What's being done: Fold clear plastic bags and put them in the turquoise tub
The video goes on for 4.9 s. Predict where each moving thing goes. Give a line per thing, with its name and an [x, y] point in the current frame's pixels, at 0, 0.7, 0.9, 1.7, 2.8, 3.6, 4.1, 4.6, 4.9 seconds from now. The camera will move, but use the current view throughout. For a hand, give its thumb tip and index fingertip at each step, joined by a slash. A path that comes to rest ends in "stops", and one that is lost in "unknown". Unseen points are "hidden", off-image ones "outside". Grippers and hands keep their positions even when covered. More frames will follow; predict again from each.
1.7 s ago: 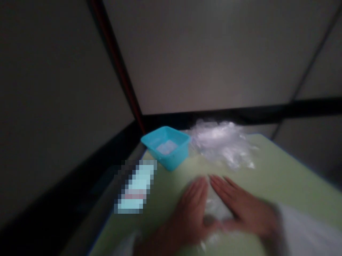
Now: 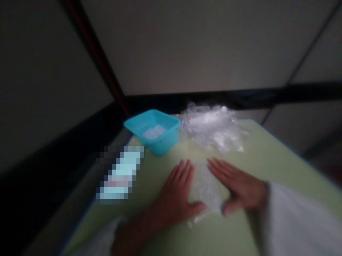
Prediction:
clear plastic bag: [205, 190] [203, 188] [203, 188] [202, 189] [200, 188] [201, 184] [200, 187] [199, 173] [197, 171]
left hand: [203, 208]/[195, 168] [196, 199]/[188, 164] [192, 190]/[187, 161] [184, 195]/[191, 171] [179, 169]/[188, 178] [182, 165]/[192, 179] unknown
right hand: [226, 216]/[208, 168] [228, 216]/[209, 167] [227, 214]/[209, 166] [224, 216]/[205, 174] [227, 213]/[236, 220] [227, 198]/[222, 201] [223, 195]/[215, 194] [217, 177]/[223, 181] [214, 169]/[216, 164]

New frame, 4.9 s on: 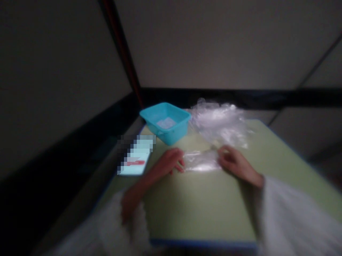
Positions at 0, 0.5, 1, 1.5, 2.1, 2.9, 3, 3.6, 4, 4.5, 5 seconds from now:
left hand: [185, 154]/[184, 157] [187, 173]/[187, 156] [186, 170]/[188, 155] [187, 159]/[190, 150] [187, 159]/[191, 152] [206, 186]/[208, 165] [206, 187]/[208, 165] [206, 188]/[209, 166] [206, 188]/[211, 167] [202, 191]/[210, 171] [206, 198]/[209, 187]
right hand: [218, 161]/[220, 157] [220, 163]/[220, 154] [220, 159]/[220, 151] [220, 157]/[220, 150] [213, 163]/[209, 149] [209, 166]/[207, 152] [210, 166]/[207, 152] [213, 166]/[209, 151] [213, 166]/[209, 151] [213, 166]/[209, 151] [221, 154]/[213, 151]

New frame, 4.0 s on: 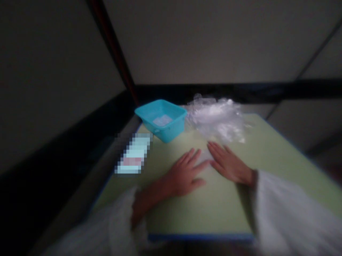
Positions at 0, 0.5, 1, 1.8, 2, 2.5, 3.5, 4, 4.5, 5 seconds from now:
left hand: [204, 184]/[209, 162] [200, 186]/[208, 167] [204, 193]/[207, 182] [184, 157]/[187, 158] [202, 186]/[212, 170] [206, 196]/[215, 173] [190, 163]/[198, 152] [189, 163]/[197, 150] [205, 194]/[217, 175] [204, 194]/[218, 175]
right hand: [211, 162]/[207, 147] [211, 161]/[207, 147] [218, 149]/[210, 147] [222, 169]/[219, 179] [222, 160]/[221, 170] [222, 172]/[221, 177] [217, 195]/[205, 192] [223, 174]/[211, 173] [214, 153]/[207, 156] [203, 138]/[201, 140]

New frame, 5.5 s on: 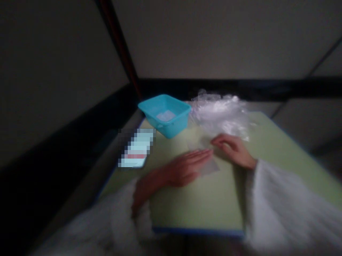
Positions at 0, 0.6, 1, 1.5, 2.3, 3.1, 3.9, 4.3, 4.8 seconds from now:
clear plastic bag: [206, 161] [204, 158] [204, 157] [203, 158] [206, 159] [208, 157] [205, 155] [201, 154] [202, 156]
left hand: [198, 176]/[211, 159] [189, 165]/[196, 151] [199, 178]/[201, 177] [199, 178]/[198, 178] [201, 181]/[198, 172] [197, 166]/[199, 169] [196, 161]/[190, 137] [196, 160]/[191, 137] [201, 164]/[204, 150]
right hand: [217, 145]/[213, 148] [220, 174]/[213, 177] [222, 172]/[221, 174] [220, 173]/[223, 179] [220, 170]/[216, 173] [218, 165]/[218, 168] [216, 151]/[213, 145] [204, 175]/[199, 152] [204, 175]/[201, 149]

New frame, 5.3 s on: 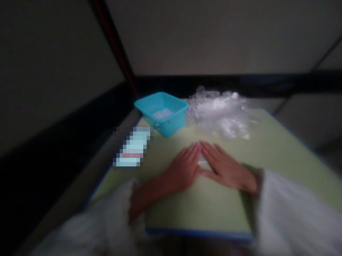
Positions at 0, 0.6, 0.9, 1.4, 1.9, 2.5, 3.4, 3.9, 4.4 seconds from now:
clear plastic bag: [202, 156] [202, 156] [204, 154] [204, 153] [203, 154] [205, 155] [208, 161] [208, 162] [203, 156]
left hand: [200, 168]/[201, 151] [200, 168]/[202, 152] [198, 167]/[200, 149] [197, 169]/[201, 152] [195, 164]/[200, 155] [195, 160]/[197, 160] [196, 151]/[195, 159] [194, 151]/[193, 159] [158, 128]/[157, 134]
right hand: [201, 176]/[199, 149] [202, 176]/[199, 148] [207, 174]/[204, 145] [212, 174]/[206, 148] [213, 162]/[208, 164] [217, 156]/[215, 159] [212, 159]/[209, 151] [211, 160]/[208, 153] [206, 152]/[205, 145]

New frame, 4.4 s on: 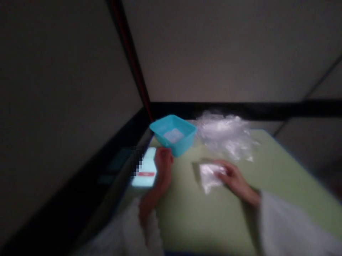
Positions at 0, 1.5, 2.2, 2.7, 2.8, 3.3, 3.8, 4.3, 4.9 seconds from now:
clear plastic bag: [212, 176] [201, 164] [198, 168] [197, 170] [196, 171] [197, 173] [197, 173] [197, 168] [196, 169]
turquoise plastic tub: [174, 135] hidden hidden [203, 166] stops
right hand: [214, 173]/[212, 165] [204, 155]/[195, 147] [198, 155]/[196, 156] [200, 160]/[192, 160] [204, 165]/[192, 167] [202, 172]/[187, 169] [203, 168]/[192, 169] [202, 160]/[195, 160] [200, 163]/[192, 159]

